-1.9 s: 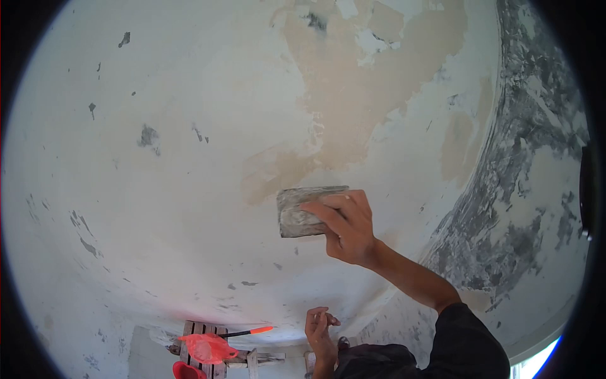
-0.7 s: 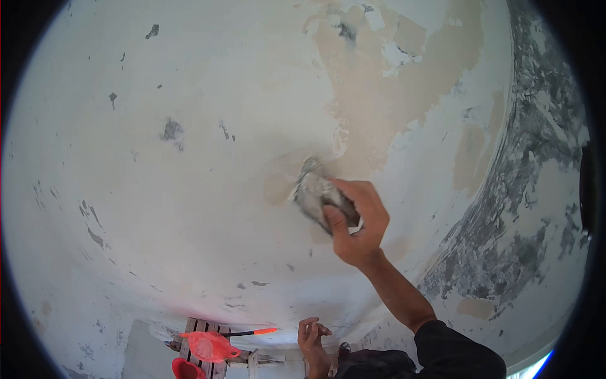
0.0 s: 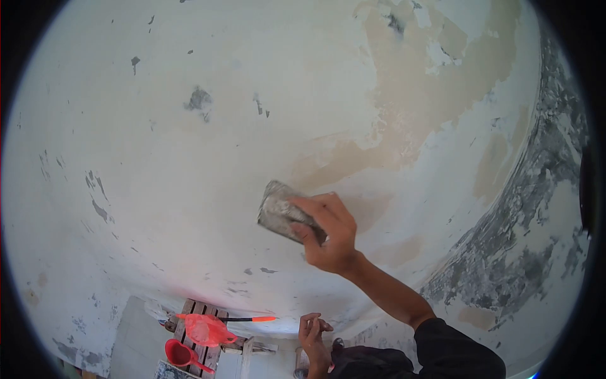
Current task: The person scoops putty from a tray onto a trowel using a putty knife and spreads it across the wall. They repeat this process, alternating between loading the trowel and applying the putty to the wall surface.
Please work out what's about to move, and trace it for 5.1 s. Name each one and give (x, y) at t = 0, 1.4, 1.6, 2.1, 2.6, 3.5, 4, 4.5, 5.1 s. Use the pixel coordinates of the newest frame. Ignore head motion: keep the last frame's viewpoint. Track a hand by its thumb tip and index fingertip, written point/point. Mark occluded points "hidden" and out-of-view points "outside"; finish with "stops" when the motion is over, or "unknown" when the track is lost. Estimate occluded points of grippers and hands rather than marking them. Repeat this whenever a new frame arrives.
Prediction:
rectangular plastering trowel: (289, 214) (261, 142) (247, 144) (243, 137) (251, 147) (243, 256) (232, 360) outside outside
left hand: (316, 319)/(319, 316) (325, 310)/(328, 307) (329, 310)/(333, 305) (323, 312)/(327, 308) (326, 308)/(331, 303) (302, 322)/(307, 317) (254, 378)/(240, 375) outside outside
right hand: (300, 221)/(296, 201) (280, 155)/(251, 159) (262, 162)/(239, 163) (269, 151)/(232, 155) (272, 157)/(241, 165) (267, 256)/(234, 263) (236, 368)/(223, 353) outside outside

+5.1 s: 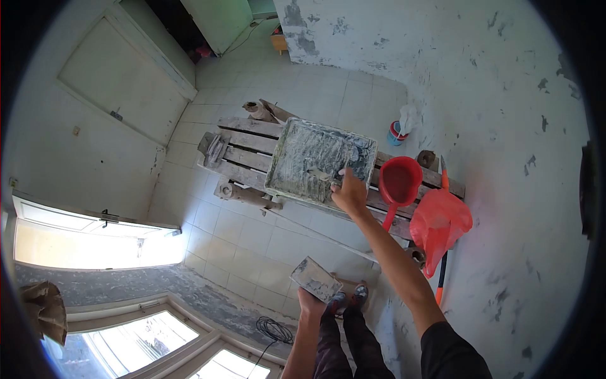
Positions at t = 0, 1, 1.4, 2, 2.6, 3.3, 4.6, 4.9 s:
rectangular plastering trowel: (316, 280) (334, 231) (335, 229) (344, 231) (343, 229) (329, 238) (326, 228) (329, 227)
putty knife: (326, 178) (346, 182) (345, 184) (354, 170) (346, 186) (356, 196) (346, 184) (344, 188)
left hand: (306, 276)/(314, 266) (321, 223)/(330, 209) (324, 222)/(333, 210) (333, 223)/(343, 211) (332, 223)/(342, 211) (319, 235)/(331, 224) (313, 221)/(322, 209) (315, 222)/(324, 210)
right hand: (336, 187)/(342, 175) (358, 176)/(353, 176) (356, 181)/(352, 183) (359, 163)/(355, 164) (359, 182)/(354, 183) (362, 202)/(357, 192) (356, 177)/(347, 177) (352, 179)/(342, 181)

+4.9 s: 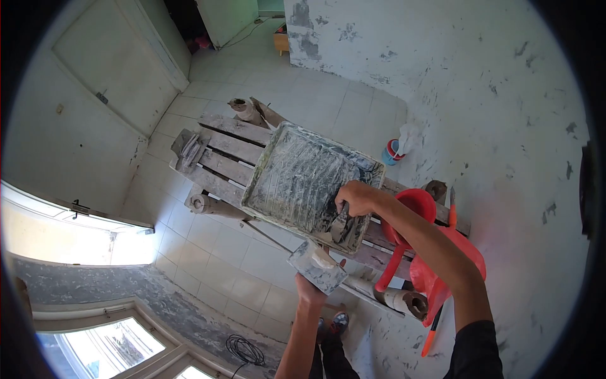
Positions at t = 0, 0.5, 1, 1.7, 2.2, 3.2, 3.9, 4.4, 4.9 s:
rectangular plastering trowel: (318, 267) (304, 281) (301, 299) (311, 272) (309, 269) (332, 276) (315, 288) (302, 301) (333, 283)
putty knife: (342, 220) (342, 225) (347, 279) (337, 206) (335, 218) (349, 222) (362, 239) (356, 279) (365, 184)
left hand: (302, 259)/(314, 245) (288, 274)/(302, 260) (280, 289)/(299, 274) (296, 262)/(308, 245) (294, 259)/(307, 243) (316, 265)/(332, 249) (294, 281)/(312, 265) (281, 287)/(301, 267) (317, 274)/(328, 257)
right hand: (353, 209)/(340, 210) (357, 231)/(352, 216) (357, 272)/(362, 273) (353, 199)/(341, 195) (351, 212)/(339, 207) (360, 211)/(350, 210) (360, 249)/(360, 234) (368, 274)/(375, 272) (370, 175)/(369, 172)

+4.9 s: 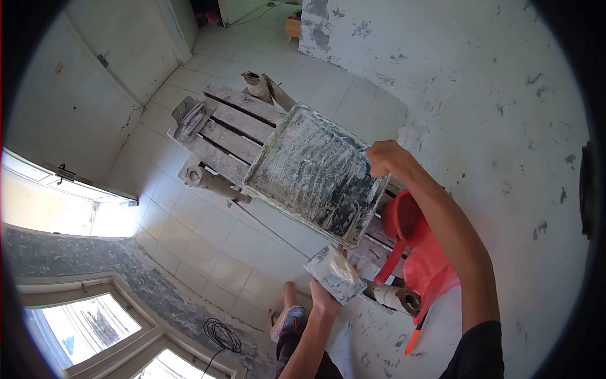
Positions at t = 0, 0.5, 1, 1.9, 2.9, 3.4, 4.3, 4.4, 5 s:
rectangular plastering trowel: (335, 274) (340, 271) (338, 268) (306, 291) (317, 278) (328, 269) (323, 272) (323, 271) (314, 284)
putty knife: (375, 177) (366, 199) (354, 218) (369, 269) (365, 197) (353, 217) (360, 208) (356, 208) (369, 214)
left hand: (320, 263)/(332, 247) (324, 261)/(339, 246) (321, 259)/(337, 244) (282, 275)/(307, 258) (299, 261)/(315, 244) (311, 255)/(327, 240) (305, 258)/(321, 240) (305, 258)/(321, 240) (294, 272)/(314, 253)
right hand: (382, 170)/(380, 167) (368, 189)/(368, 183) (355, 204)/(354, 205) (367, 272)/(372, 260) (382, 190)/(373, 187) (365, 214)/(354, 208) (371, 206)/(365, 201) (367, 206)/(363, 200) (386, 213)/(374, 205)

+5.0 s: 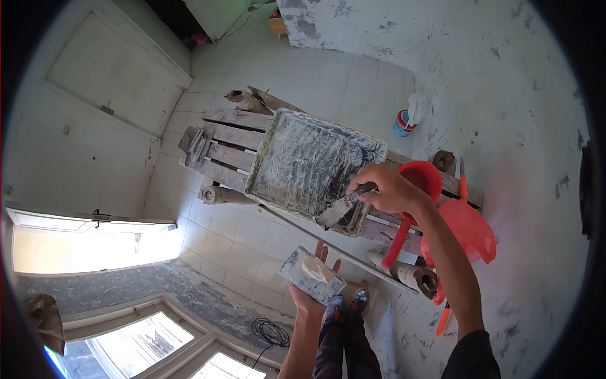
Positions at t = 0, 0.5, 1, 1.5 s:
rectangular plastering trowel: (312, 276) outside hidden outside
putty knife: (343, 206) outside (427, 345) (342, 235)
left hand: (291, 267)/(309, 248) outside unknown
right hand: (365, 200)/(351, 194) outside (413, 357)/(417, 348) (338, 256)/(340, 248)

